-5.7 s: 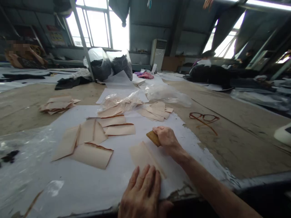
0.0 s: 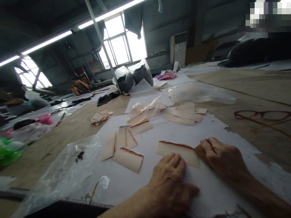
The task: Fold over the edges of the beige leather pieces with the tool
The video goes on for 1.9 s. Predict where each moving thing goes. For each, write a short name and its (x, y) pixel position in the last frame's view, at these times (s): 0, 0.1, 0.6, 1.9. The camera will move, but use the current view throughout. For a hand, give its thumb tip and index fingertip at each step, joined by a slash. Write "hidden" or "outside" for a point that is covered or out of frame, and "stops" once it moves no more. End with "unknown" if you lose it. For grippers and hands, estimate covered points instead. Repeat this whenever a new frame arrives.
flat brown scraper tool: (201, 152) (201, 152) (207, 156) (190, 194)
beige leather piece with brown edges: (178, 154) (183, 166) (179, 174) (173, 180)
left hand: (194, 190)/(185, 161) (209, 210)/(197, 177) (187, 188)/(194, 176) (152, 168)/(156, 165)
right hand: (203, 141)/(204, 147) (205, 140)/(206, 146) (209, 141)/(207, 149) (185, 173)/(182, 182)

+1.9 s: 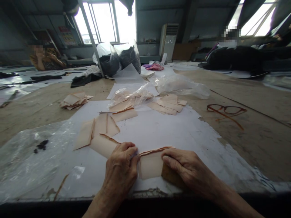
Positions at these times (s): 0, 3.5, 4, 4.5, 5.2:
flat brown scraper tool: (170, 174) hidden hidden hidden (191, 164)
beige leather piece with brown edges: (155, 163) hidden hidden hidden (163, 162)
left hand: (135, 153)/(139, 150) (102, 132)/(105, 121) (108, 135)/(114, 122) (122, 138)/(125, 120) (205, 205)/(191, 167)

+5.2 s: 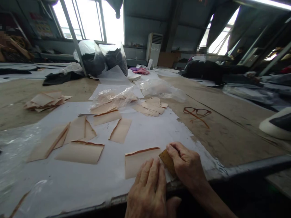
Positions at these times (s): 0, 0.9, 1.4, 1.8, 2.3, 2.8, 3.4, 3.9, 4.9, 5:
flat brown scraper tool: (167, 161) (151, 142) (159, 152) (150, 141) (155, 151) (157, 135) (152, 137) (149, 141) (159, 158) (157, 156)
beige leather piece with brown edges: (142, 162) (140, 164) (140, 165) (139, 165) (138, 166) (138, 165) (138, 165) (137, 166) stops
left hand: (176, 196)/(166, 164) (169, 182)/(163, 163) (168, 186)/(163, 164) (169, 185)/(161, 162) (167, 188)/(162, 164) (168, 189)/(161, 164) (167, 188)/(160, 163) (167, 188)/(160, 163) (162, 182)/(163, 179) (161, 181)/(163, 182)
right hand: (169, 144)/(166, 150) (155, 133)/(156, 136) (160, 135)/(161, 141) (153, 131)/(155, 134) (159, 138)/(160, 143) (160, 126)/(161, 132) (157, 127)/(158, 132) (154, 130)/(155, 134) (162, 143)/(162, 149) (161, 143)/(161, 148)

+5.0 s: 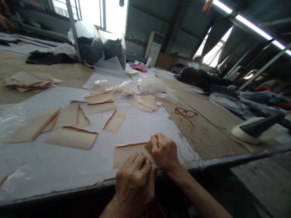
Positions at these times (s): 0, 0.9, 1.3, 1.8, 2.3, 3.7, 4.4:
flat brown scraper tool: (149, 147) (146, 140) (144, 136) (151, 135) (143, 138) (137, 127) (136, 130)
left hand: (151, 167)/(153, 168) (153, 167)/(155, 156) (152, 169)/(156, 157) (152, 167)/(154, 153) (152, 168)/(154, 156) (152, 167)/(153, 152) (151, 168)/(153, 153)
right hand: (154, 135)/(153, 140) (152, 131)/(153, 135) (150, 128)/(152, 132) (154, 123)/(153, 130) (148, 128)/(150, 133) (143, 119)/(145, 122) (143, 120)/(144, 123)

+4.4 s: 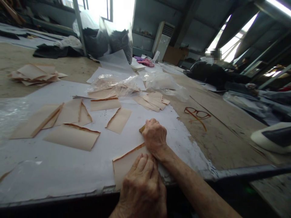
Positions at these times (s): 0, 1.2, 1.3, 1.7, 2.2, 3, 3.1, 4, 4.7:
flat brown scraper tool: (142, 130) (144, 137) (143, 132) (154, 141) (155, 128) (140, 128) (147, 124) (138, 129) (143, 142)
left hand: (158, 177)/(160, 159) (159, 178)/(161, 161) (159, 178)/(161, 160) (158, 179)/(161, 161) (159, 179)/(162, 161) (157, 177)/(160, 161) (158, 179)/(161, 161) (156, 177)/(160, 161) (156, 176)/(160, 165)
right hand: (149, 119)/(151, 123) (150, 128)/(151, 132) (148, 123)/(149, 126) (159, 126)/(157, 131) (160, 119)/(158, 124) (147, 117)/(148, 121) (153, 115)/(151, 121) (144, 118)/(145, 122) (147, 130)/(147, 136)

